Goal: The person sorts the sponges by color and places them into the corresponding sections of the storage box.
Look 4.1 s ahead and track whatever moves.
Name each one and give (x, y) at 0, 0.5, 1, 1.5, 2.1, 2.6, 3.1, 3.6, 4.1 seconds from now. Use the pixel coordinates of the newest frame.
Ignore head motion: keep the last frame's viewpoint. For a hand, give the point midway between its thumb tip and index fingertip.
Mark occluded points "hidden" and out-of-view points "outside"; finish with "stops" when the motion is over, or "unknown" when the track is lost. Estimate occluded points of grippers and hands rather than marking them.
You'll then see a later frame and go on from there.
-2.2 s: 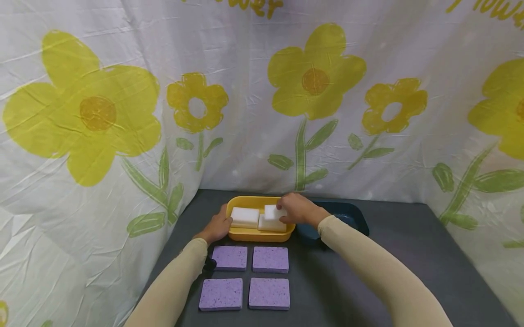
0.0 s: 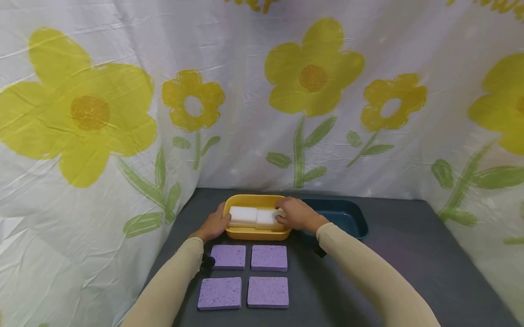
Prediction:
purple sponge: (268, 292) (268, 292) (268, 292) (268, 292) (268, 292) (268, 292) (270, 290) (270, 291) (279, 280)
left hand: (223, 207) (223, 194) (243, 193) (268, 224) (280, 273) (275, 295) (271, 294) (271, 294) (279, 282)
right hand: (271, 213) (307, 203) (338, 202) (351, 205) (355, 205) stops

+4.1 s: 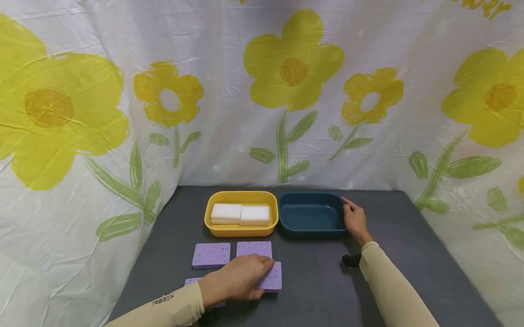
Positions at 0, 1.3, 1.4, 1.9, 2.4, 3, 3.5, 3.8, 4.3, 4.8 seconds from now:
purple sponge: (264, 276) (286, 222) (289, 219) (303, 208) (305, 211) (309, 211) (316, 216) (321, 217) (326, 217) (329, 219)
left hand: (264, 278) (283, 223) (286, 220) (298, 210) (299, 214) (304, 215) (311, 218) (316, 220) (321, 222) (325, 222)

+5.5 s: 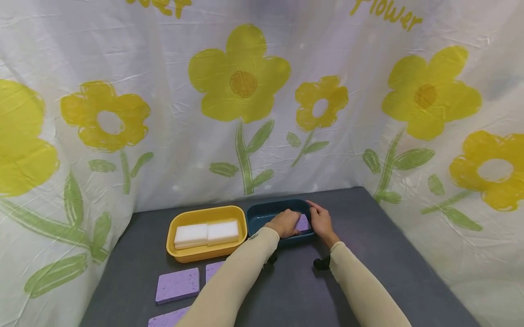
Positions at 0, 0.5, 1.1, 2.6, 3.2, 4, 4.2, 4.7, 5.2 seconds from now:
purple sponge: (213, 270) (213, 270) (213, 270) (213, 270) (213, 270) (213, 270) (213, 270) (206, 285) (211, 282)
left hand: (295, 227) (297, 218) (299, 217) (288, 231) (268, 245) (246, 267) (240, 270) (229, 271) (226, 275)

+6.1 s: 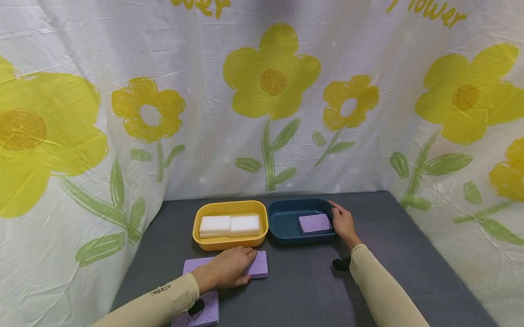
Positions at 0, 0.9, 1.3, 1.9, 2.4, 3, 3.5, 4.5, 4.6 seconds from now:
purple sponge: (252, 264) (269, 257) (274, 249) (288, 229) (296, 219) (306, 216) (313, 216) (318, 219) (319, 219)
left hand: (249, 266) (266, 257) (270, 249) (282, 231) (292, 221) (300, 217) (307, 218) (311, 221) (313, 221)

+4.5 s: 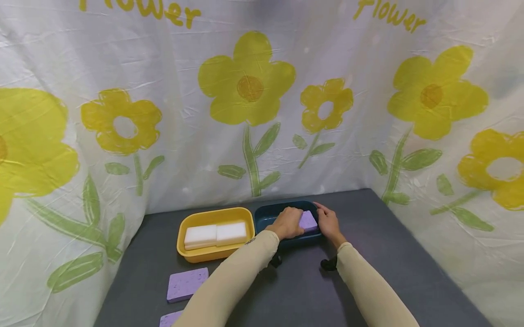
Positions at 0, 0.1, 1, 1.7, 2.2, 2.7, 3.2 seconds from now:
left hand: (298, 223) (299, 223) (303, 219) (298, 216) (294, 217) (291, 225) (279, 236)

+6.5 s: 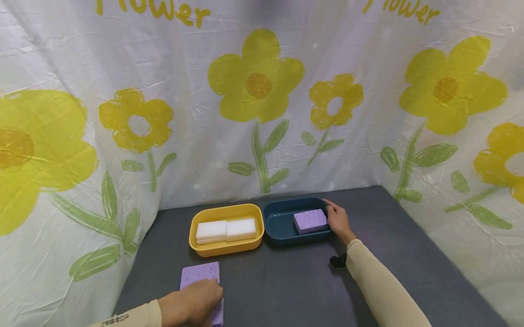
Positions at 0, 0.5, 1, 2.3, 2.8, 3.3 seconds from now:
purple sponge: (207, 308) (223, 286) (240, 258) (279, 217) (284, 220) (285, 223)
left hand: (209, 313) (220, 291) (237, 264) (278, 221) (282, 225) (283, 226)

